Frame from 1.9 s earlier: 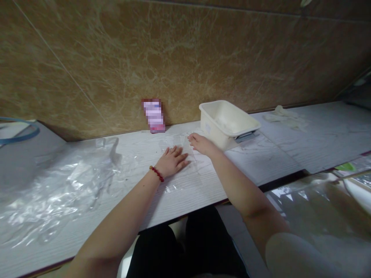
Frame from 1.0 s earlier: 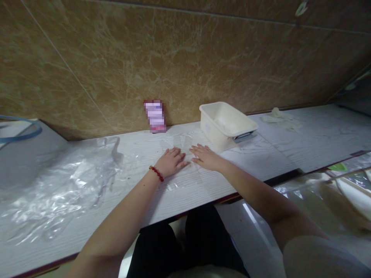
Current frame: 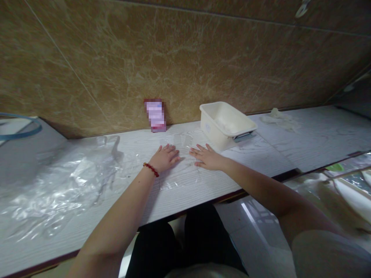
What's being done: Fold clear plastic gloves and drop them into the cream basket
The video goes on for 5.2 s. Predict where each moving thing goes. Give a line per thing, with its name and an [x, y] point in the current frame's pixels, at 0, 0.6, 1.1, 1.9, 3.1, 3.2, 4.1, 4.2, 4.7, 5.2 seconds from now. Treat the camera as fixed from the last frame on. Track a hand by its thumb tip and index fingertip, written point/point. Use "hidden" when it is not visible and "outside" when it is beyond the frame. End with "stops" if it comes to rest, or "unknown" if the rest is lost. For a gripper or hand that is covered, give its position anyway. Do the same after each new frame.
clear plastic glove: [181, 162] [182, 162] [183, 162] [180, 162] [180, 164] [180, 164] [181, 149] [181, 145] [177, 144] [177, 143]
left hand: [179, 159]/[179, 152] [182, 161]/[182, 154] [182, 161]/[182, 155] [177, 159]/[180, 155] [166, 190]/[166, 182] [172, 193]/[170, 181] [171, 161]/[169, 153] [172, 158]/[170, 150] [165, 139]/[166, 142] [164, 141]/[162, 136]
right hand: [194, 165]/[189, 153] [198, 162]/[191, 154] [194, 156]/[193, 148] [192, 163]/[188, 152] [199, 181]/[197, 180] [200, 180]/[198, 179] [196, 154]/[194, 154] [195, 148]/[193, 148] [190, 136]/[189, 134] [190, 137]/[190, 133]

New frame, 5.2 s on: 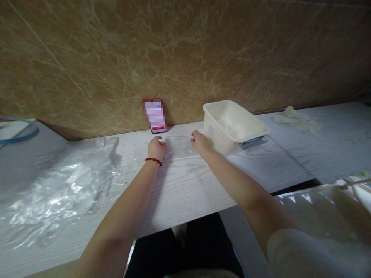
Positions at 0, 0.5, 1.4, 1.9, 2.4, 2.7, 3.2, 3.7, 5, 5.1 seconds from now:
clear plastic glove: [178, 146] [178, 146] [179, 147] [182, 147] [186, 148] [183, 147] [186, 141] [167, 162] [166, 169] [164, 169]
left hand: [164, 144]/[162, 138] [162, 144]/[159, 141] [170, 147]/[173, 141] [178, 153]/[177, 144] [181, 153]/[180, 143] [188, 160]/[185, 146] [178, 142]/[182, 138] [159, 156]/[167, 155] [160, 159]/[168, 158] [157, 158]/[167, 155]
right hand: [192, 139]/[192, 135] [194, 135]/[194, 134] [181, 153]/[178, 147] [190, 152]/[189, 142] [199, 157]/[198, 148] [196, 155]/[195, 155] [195, 129]/[193, 127] [179, 146]/[173, 157] [182, 147]/[183, 146] [181, 144]/[181, 146]

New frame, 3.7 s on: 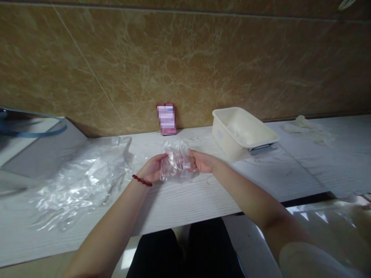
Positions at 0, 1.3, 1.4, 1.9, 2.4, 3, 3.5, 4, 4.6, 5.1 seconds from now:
clear plastic glove: [177, 162] [175, 169] [174, 169] [175, 166] [177, 164] [177, 165] [179, 165] [172, 156] [176, 157] [179, 160]
left hand: [169, 156]/[177, 156] [170, 158]/[178, 158] [168, 158]/[176, 155] [165, 157]/[175, 154] [165, 163]/[170, 150] [162, 152]/[171, 150] [168, 167]/[171, 146] [161, 160]/[159, 145] [165, 163]/[163, 146] [166, 167]/[165, 147]
right hand: [188, 148]/[182, 158] [191, 149]/[191, 148] [190, 146]/[190, 149] [187, 152]/[181, 159] [187, 158]/[182, 153] [192, 163]/[190, 163] [194, 142]/[186, 148] [181, 166]/[183, 159] [186, 157]/[188, 153] [187, 149]/[184, 155]

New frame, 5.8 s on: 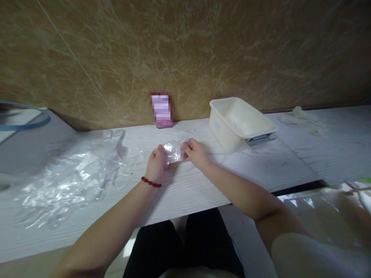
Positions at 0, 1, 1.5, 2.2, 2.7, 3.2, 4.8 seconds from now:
clear plastic glove: [175, 151] [174, 147] [173, 146] [236, 104] hidden hidden hidden
left hand: [162, 144]/[167, 149] [156, 140]/[161, 147] [155, 140]/[161, 149] [163, 140]/[171, 145] [165, 141]/[173, 146] stops
right hand: [181, 144]/[183, 147] [186, 136]/[184, 140] [180, 141]/[183, 141] [240, 99]/[240, 98] [228, 114]/[232, 109] [231, 116]/[227, 116] [225, 111]/[224, 124]

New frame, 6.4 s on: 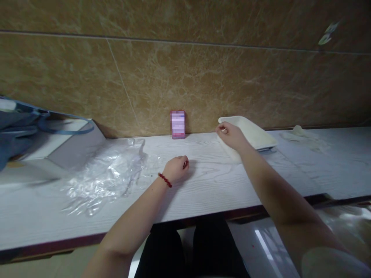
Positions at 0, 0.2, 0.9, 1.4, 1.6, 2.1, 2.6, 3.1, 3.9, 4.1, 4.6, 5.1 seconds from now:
clear plastic glove: [150, 165] [150, 165] [150, 164] [178, 163] [191, 163] [189, 163] [191, 155] [187, 170] [191, 174] [191, 174] [194, 166] [191, 156]
left hand: [191, 166]/[191, 167] [200, 189]/[198, 189] [193, 182]/[195, 181] [173, 150]/[174, 146] [175, 150]/[172, 141] [180, 152]/[181, 157] [172, 149]/[176, 147] [172, 154]/[171, 154] [173, 168]/[173, 159] [170, 168]/[170, 159] [165, 158]/[162, 155] [189, 141]/[188, 137]
right hand: [216, 130]/[215, 130] [173, 155]/[173, 154] [155, 154]/[156, 154] [181, 144]/[177, 138] [181, 148]/[176, 143] [195, 152]/[195, 149] [200, 134]/[196, 134] [207, 163]/[205, 164] [209, 171]/[211, 170] [210, 166]/[213, 166] [203, 145]/[203, 144] [194, 126]/[196, 119]

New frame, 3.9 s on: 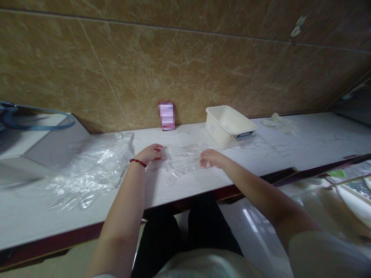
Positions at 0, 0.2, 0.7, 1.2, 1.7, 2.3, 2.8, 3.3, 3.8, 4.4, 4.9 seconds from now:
clear plastic glove: [182, 161] [182, 160] [184, 152] [180, 142] [176, 130] [177, 161] [178, 160] [179, 162] [178, 158] [177, 159] [174, 159]
left hand: [164, 156]/[164, 148] [161, 157]/[161, 149] [156, 148]/[152, 145] [178, 129]/[176, 126] [168, 110]/[169, 109] [165, 175]/[169, 174] [162, 171]/[168, 165] [169, 145]/[172, 143] [172, 139]/[174, 139] [154, 147]/[152, 144] [160, 148]/[156, 144]
right hand: [199, 156]/[201, 155] [199, 153]/[202, 153] [192, 133]/[191, 132] [182, 114]/[184, 108] [191, 114]/[196, 106] [192, 173]/[192, 170] [188, 143]/[186, 142] [188, 148]/[185, 142] [186, 139]/[183, 138] [184, 144]/[180, 139] [174, 152]/[172, 143]

